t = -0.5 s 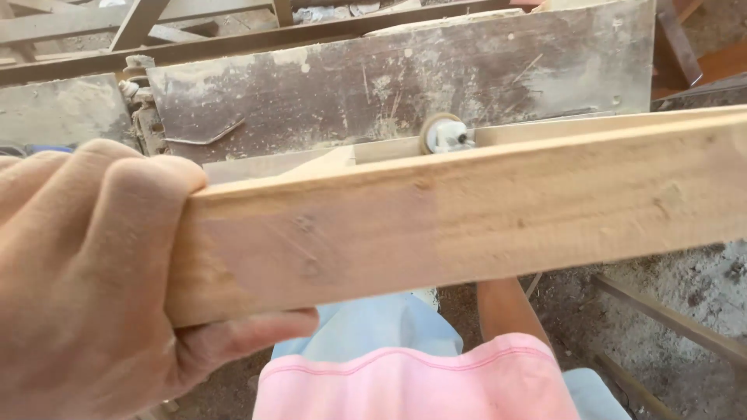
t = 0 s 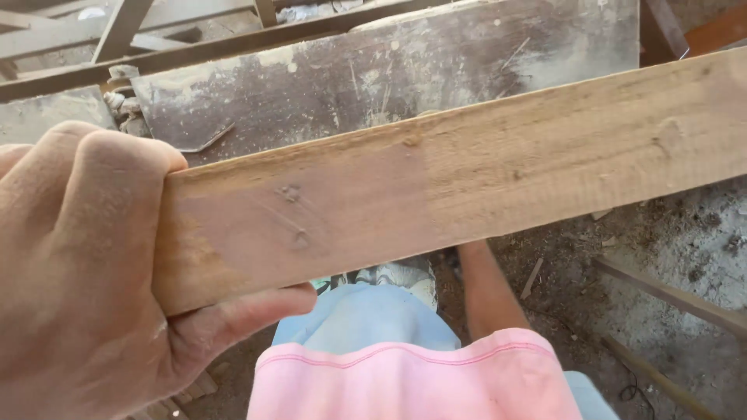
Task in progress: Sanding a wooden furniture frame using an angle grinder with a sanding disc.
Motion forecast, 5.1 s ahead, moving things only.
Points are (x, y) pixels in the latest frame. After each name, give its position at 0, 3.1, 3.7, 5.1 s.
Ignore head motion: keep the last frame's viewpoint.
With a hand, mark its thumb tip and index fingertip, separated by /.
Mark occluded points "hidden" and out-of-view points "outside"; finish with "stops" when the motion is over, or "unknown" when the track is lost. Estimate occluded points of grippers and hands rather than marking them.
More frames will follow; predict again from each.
wooden furniture frame: (514, 163) hidden (480, 100) (429, 70)
orange angle grinder with sanding disc: (453, 259) (440, 170) (405, 204) (391, 220)
right hand: (403, 190)/(418, 169) (419, 183)/(450, 165) (388, 179)/(391, 164) (375, 200)/(363, 188)

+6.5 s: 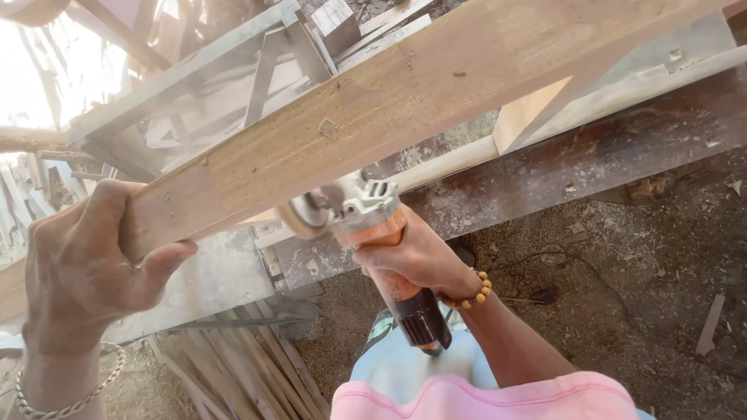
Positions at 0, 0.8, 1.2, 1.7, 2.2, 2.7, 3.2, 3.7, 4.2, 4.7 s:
wooden furniture frame: (403, 93) (390, 80) (403, 77) (401, 71) (405, 78) (402, 79) (409, 116) (288, 200) (245, 221) (222, 243)
orange angle grinder with sanding disc: (389, 257) (384, 234) (368, 242) (381, 254) (371, 251) (411, 228) (423, 243) (441, 285) (412, 295) (428, 196)
left hand: (190, 244)/(145, 208) (186, 235)/(146, 208) (192, 230)/(156, 198) (193, 227)/(154, 202) (190, 230)/(149, 207) (180, 238)/(139, 200) (198, 256)/(163, 218) (98, 327)/(78, 251) (98, 326)/(83, 272) (100, 327)/(81, 305)
right hand: (365, 254)/(358, 218) (354, 226)/(346, 204) (332, 228)/(323, 202) (353, 256)/(343, 226) (351, 248)/(343, 215) (390, 221)/(385, 211) (403, 240)/(396, 223) (424, 298)/(444, 276) (390, 242)/(409, 237) (432, 231)/(444, 223)

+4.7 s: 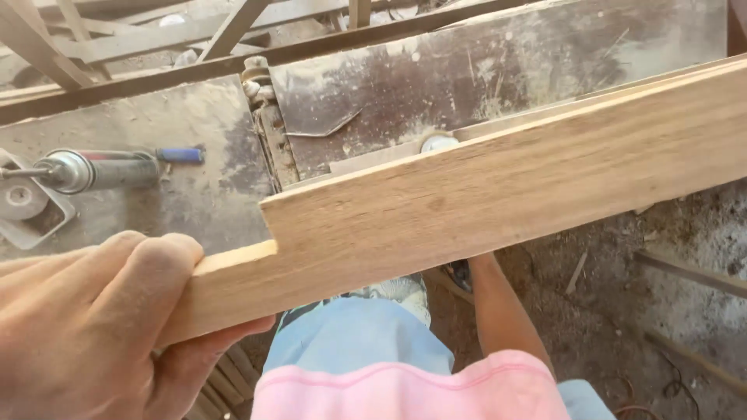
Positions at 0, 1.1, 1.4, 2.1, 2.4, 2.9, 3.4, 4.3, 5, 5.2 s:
wooden furniture frame: (525, 181) (500, 199) (462, 211) (404, 214) (388, 221) (398, 173) (432, 172) (553, 147) (654, 85) (653, 73)
orange angle grinder with sanding disc: (441, 145) (385, 161) (368, 166) (320, 171) (325, 164) (404, 146) (420, 129) (449, 239) (490, 236) (589, 264)
left hand: (242, 311)/(187, 276) (279, 305)/(212, 275) (283, 320)/(199, 300) (304, 305)/(221, 281) (313, 295)/(228, 274) (297, 278)/(221, 247) (221, 298)/(146, 286) (279, 283)/(198, 268) (162, 280)/(110, 246) (123, 232)/(91, 207)

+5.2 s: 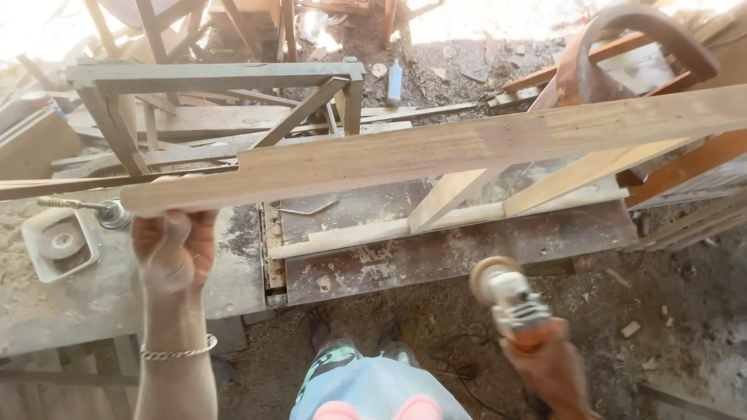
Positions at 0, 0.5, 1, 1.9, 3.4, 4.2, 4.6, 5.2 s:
wooden furniture frame: (467, 149) (436, 147) (394, 169) (531, 129) (441, 175) (478, 159) (425, 176) (424, 178)
orange angle grinder with sanding disc: (525, 327) (631, 195) (543, 188) (426, 181) (606, 221) (685, 207) (585, 198) (577, 182)
left hand: (192, 207)/(182, 191) (224, 190)/(227, 163) (307, 191)/(310, 180) (325, 190)/(327, 178) (319, 214)/(303, 194) (262, 220)/(249, 194) (260, 218)/(248, 195) (273, 226)/(259, 201)
right hand: (494, 350)/(520, 329) (579, 228)/(589, 197) (498, 203)/(508, 176) (402, 231)/(432, 179) (542, 230)/(557, 205) (628, 218)/(646, 202) (553, 222)/(565, 182) (540, 217)/(575, 174)

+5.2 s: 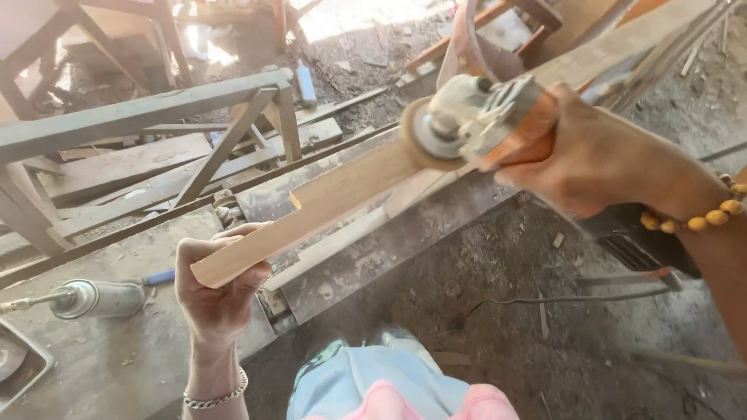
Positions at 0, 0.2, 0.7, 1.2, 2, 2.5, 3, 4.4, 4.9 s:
wooden furniture frame: (391, 169) (443, 130) (406, 122) (399, 144) (386, 171) (430, 145) (410, 150) (430, 167) (423, 174)
orange angle grinder with sanding disc: (525, 134) (617, 106) (669, 88) (607, 95) (542, 132) (641, 114) (584, 109) (660, 128) (630, 118)
left hand: (257, 265)/(231, 245) (248, 262)/(224, 233) (421, 191)/(407, 154) (442, 163)/(442, 140) (465, 156)/(467, 140) (461, 159)/(462, 145) (446, 139)/(465, 130) (425, 176)/(425, 178) (436, 174)/(434, 174)
right hand: (504, 175)/(520, 126) (580, 139)/(579, 113) (610, 104)/(601, 69) (561, 121)/(563, 105) (516, 188)/(544, 121) (600, 143)/(600, 116) (541, 162)/(556, 114) (616, 147)/(627, 132) (597, 155)/(590, 126)

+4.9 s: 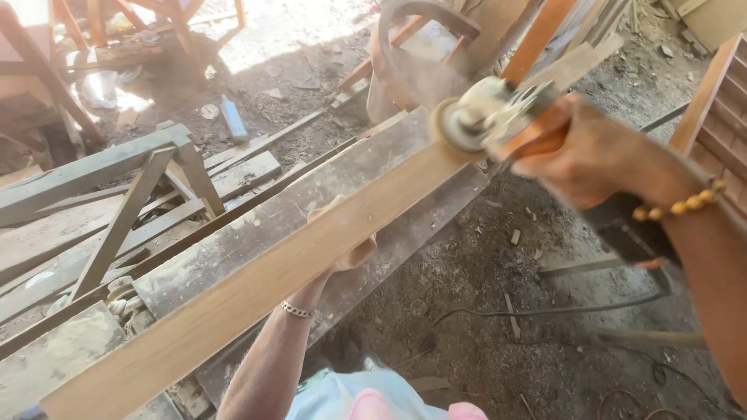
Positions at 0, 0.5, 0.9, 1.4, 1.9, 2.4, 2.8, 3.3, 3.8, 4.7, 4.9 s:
wooden furniture frame: (350, 224) (325, 221) (333, 223) (336, 220) (345, 217) (330, 223) (335, 226) (369, 197) (389, 152) (366, 184) (388, 159)
orange angle grinder with sanding disc: (543, 134) (466, 172) (578, 130) (550, 136) (587, 115) (547, 129) (523, 147) (699, 88) (681, 83) (498, 118) (553, 93)
left hand: (365, 221)/(361, 222) (352, 232)/(346, 234) (313, 263)/(311, 261) (311, 255)/(310, 266) (307, 264)/(307, 266) (331, 253)/(332, 258) (350, 238)/(348, 249) (284, 331)/(271, 307) (422, 186)/(398, 138) (409, 153)/(411, 153) (404, 158)/(399, 154)
right hand: (519, 177)/(507, 146) (466, 205)/(478, 154) (571, 168)/(553, 153) (521, 167)/(518, 145) (557, 141)/(563, 110) (521, 171)/(500, 132) (516, 199)/(517, 142) (637, 134)/(628, 108) (648, 106)/(638, 80) (496, 154)/(498, 106) (536, 126)/(544, 85)

